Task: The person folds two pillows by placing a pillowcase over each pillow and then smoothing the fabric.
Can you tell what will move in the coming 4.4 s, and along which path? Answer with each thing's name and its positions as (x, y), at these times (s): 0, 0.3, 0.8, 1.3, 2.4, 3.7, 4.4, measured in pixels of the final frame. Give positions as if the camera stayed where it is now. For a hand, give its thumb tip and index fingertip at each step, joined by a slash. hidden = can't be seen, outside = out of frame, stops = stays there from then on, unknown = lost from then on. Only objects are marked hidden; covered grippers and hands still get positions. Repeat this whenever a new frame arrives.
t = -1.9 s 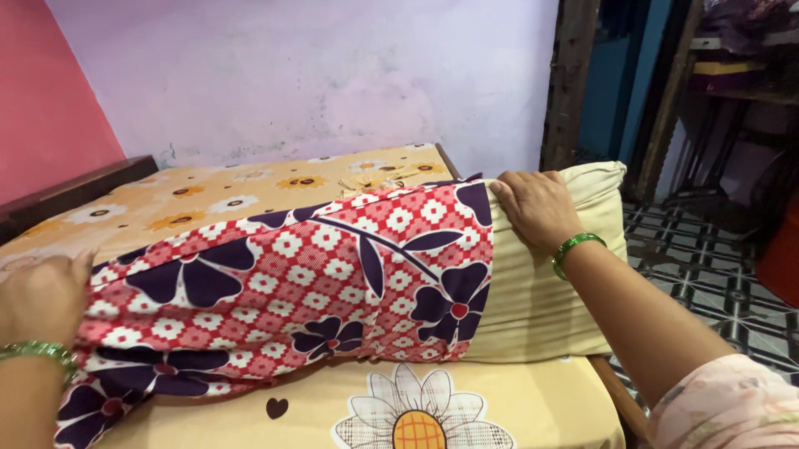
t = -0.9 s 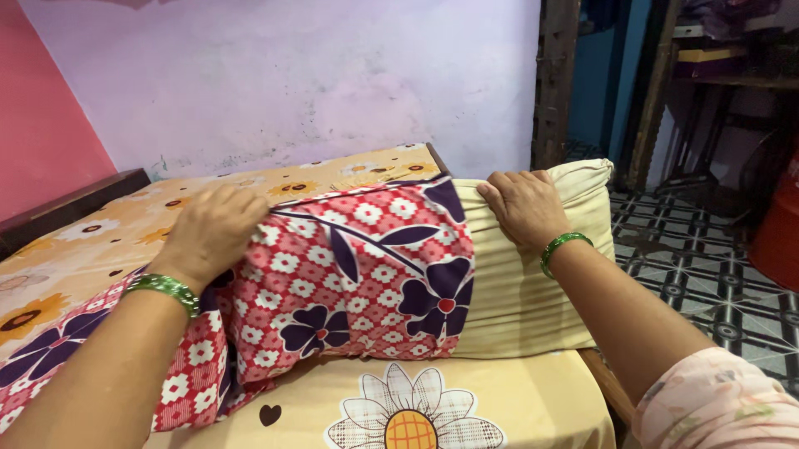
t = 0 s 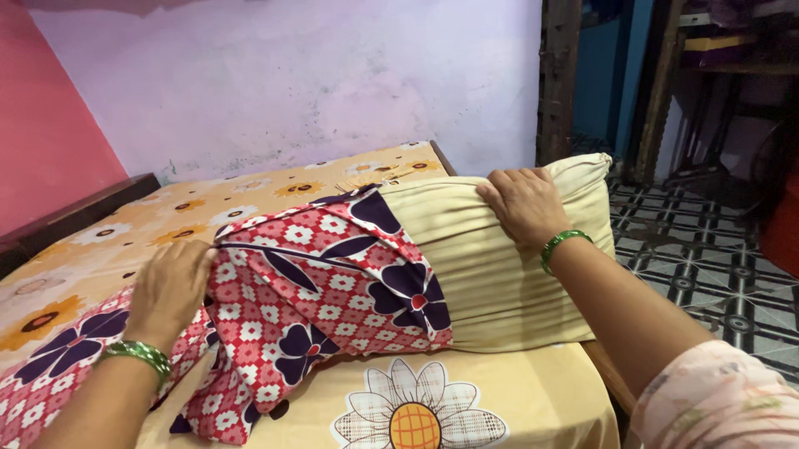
cream striped pillow: (456, 268) (459, 265) (490, 267) (478, 299) (469, 300) (444, 295) (458, 299)
red floral pillowcase: (306, 293) (315, 289) (302, 304) (311, 331) (316, 334) (280, 336) (293, 337)
left hand: (218, 256)/(205, 249) (281, 285)/(243, 254) (231, 246)/(189, 228) (384, 311)/(360, 264) (361, 384)/(360, 384) (201, 383)/(210, 376) (319, 334)/(291, 331)
right hand: (479, 189)/(495, 188) (484, 238)/(502, 192) (504, 187)/(516, 164) (462, 277)/(466, 249) (467, 326)/(454, 279) (467, 305)/(457, 270) (411, 348)/(414, 284)

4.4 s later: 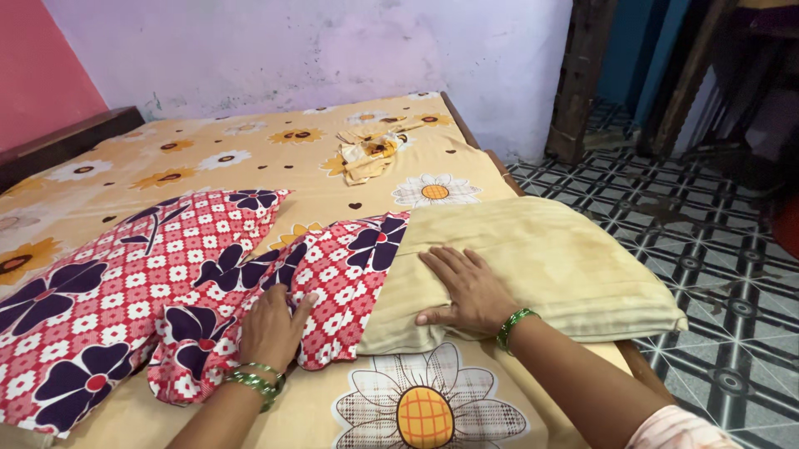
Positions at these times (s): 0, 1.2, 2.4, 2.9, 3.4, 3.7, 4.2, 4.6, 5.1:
cream striped pillow: (474, 272) (459, 279) (539, 262) stops
red floral pillowcase: (287, 299) (196, 281) (427, 298) (425, 306) (427, 300) (427, 287) (425, 288) (409, 203) (420, 257)
left hand: (317, 298)/(285, 292) (126, 215)/(111, 234) (435, 139)/(419, 141) (414, 251)/(393, 229) (409, 241)/(390, 223) (394, 243)/(368, 226) (359, 255)/(343, 254) (352, 130)/(314, 86) (428, 294)/(422, 278)
right hand: (419, 322)/(425, 251) (444, 288)/(452, 246) (444, 307)/(453, 264) (443, 294)/(453, 261) (469, 212)/(470, 209) (508, 182)/(487, 190) (493, 244)/(484, 214) (517, 184)/(525, 156) (526, 234)/(514, 214)

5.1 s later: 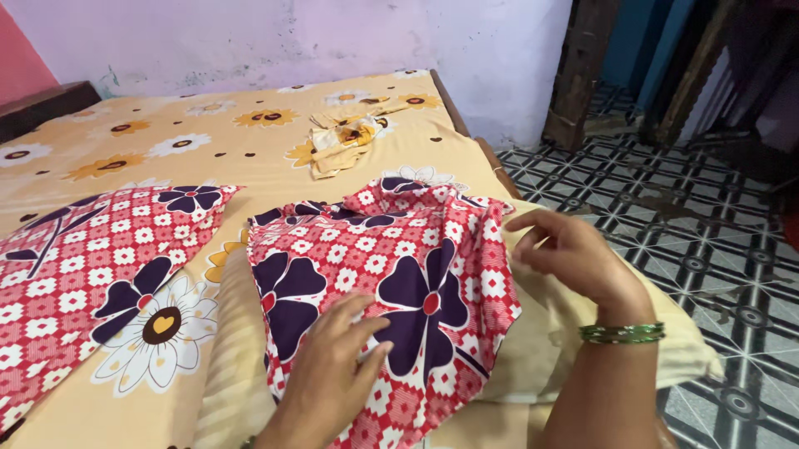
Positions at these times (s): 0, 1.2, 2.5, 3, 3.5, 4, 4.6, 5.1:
red floral pillowcase: (381, 293) (349, 278) (284, 123) (394, 256) (393, 302) (382, 184) (406, 236) (423, 294)
left hand: (388, 345)/(383, 321) (209, 264)/(224, 258) outside (221, 170)/(201, 148) (273, 419)/(278, 360) (127, 167)/(117, 172) (202, 133)/(207, 129) (288, 328)/(277, 309)
right hand: (521, 261)/(507, 233) (511, 196)/(511, 197) outside (524, 131)/(532, 97) (532, 366)/(523, 305) (632, 97)/(616, 100) (554, 78)/(559, 71) (559, 261)/(572, 247)

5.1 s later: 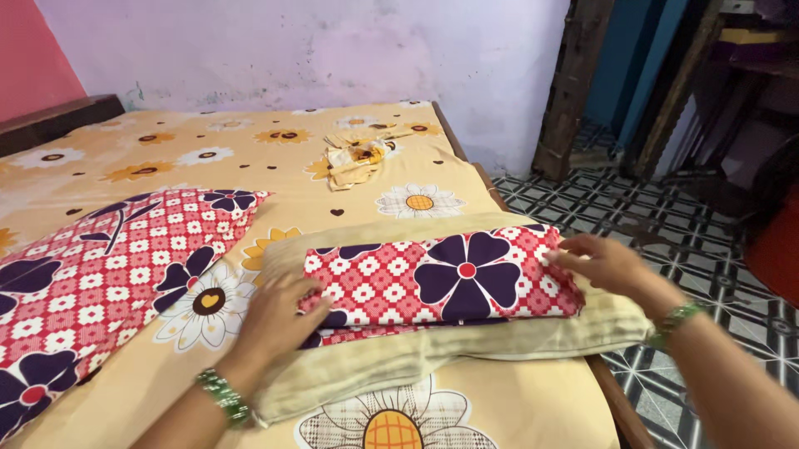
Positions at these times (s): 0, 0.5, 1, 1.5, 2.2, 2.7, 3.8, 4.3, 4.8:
red floral pillowcase: (437, 281) (387, 285) (378, 291) (427, 162) (445, 220) (451, 218) (619, 184) hidden hidden
left hand: (329, 302)/(318, 288) (301, 270)/(297, 270) (348, 279)/(355, 281) (412, 147)/(417, 139) (422, 219)/(426, 204) (431, 223)/(398, 192) (439, 230)/(409, 199) (439, 236)/(429, 210) (395, 244)/(376, 231)
right hand: (547, 258)/(558, 250) (434, 228)/(435, 201) (431, 239)/(436, 231) (468, 234)/(460, 231) (470, 229)/(473, 214) (473, 231)/(478, 219) (602, 189)/(629, 179) (462, 216)/(467, 199) (429, 243)/(430, 231)

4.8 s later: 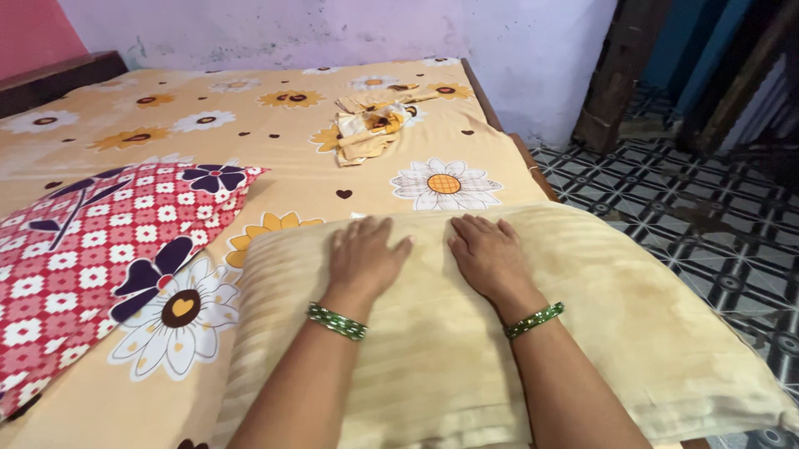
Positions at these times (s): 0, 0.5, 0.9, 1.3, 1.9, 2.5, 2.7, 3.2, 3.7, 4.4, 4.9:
left hand: (411, 240)/(388, 219) (371, 234)/(348, 221) (369, 226)/(354, 219) (379, 222)/(354, 238) (364, 222)/(352, 228) (299, 239)/(276, 232) (298, 235)/(281, 221) (306, 224)/(304, 200) (316, 207)/(313, 210) stops
right hand: (455, 239)/(457, 222) (452, 244)/(456, 223) (446, 249)/(451, 227) (439, 256)/(444, 234) (437, 253)/(443, 228) (419, 233)/(416, 216) (389, 216)/(386, 201) (355, 192)/(360, 185) (350, 189)/(355, 178) (366, 189)/(377, 179) (353, 186)/(365, 181)

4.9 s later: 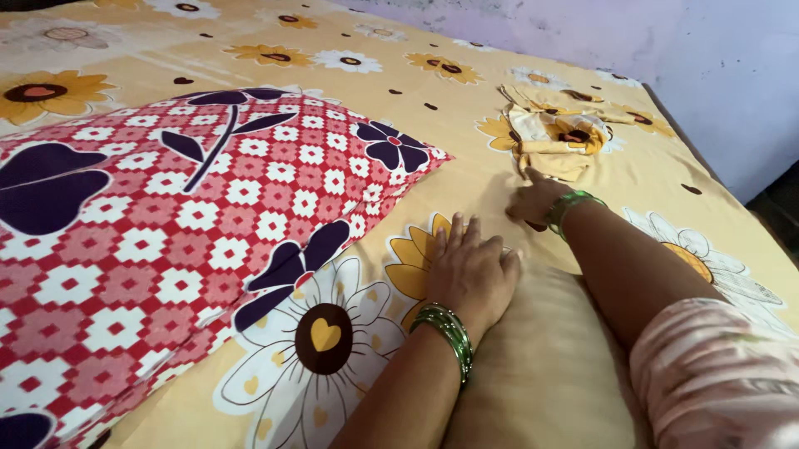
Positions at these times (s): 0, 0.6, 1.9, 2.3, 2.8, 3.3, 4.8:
yellow floral pillowcase: (559, 141) (562, 138) (551, 142) (507, 155) (636, 275) (717, 380) (774, 406)
left hand: (514, 254)/(496, 247) (520, 255)/(498, 244) (517, 256)/(493, 241) (494, 254)/(479, 238) (486, 258)/(471, 254) (780, 428)/(722, 353) outside
right hand: (513, 217)/(524, 214) (530, 183)/(535, 179) (512, 191)/(513, 192) (504, 177)/(506, 176) outside outside outside

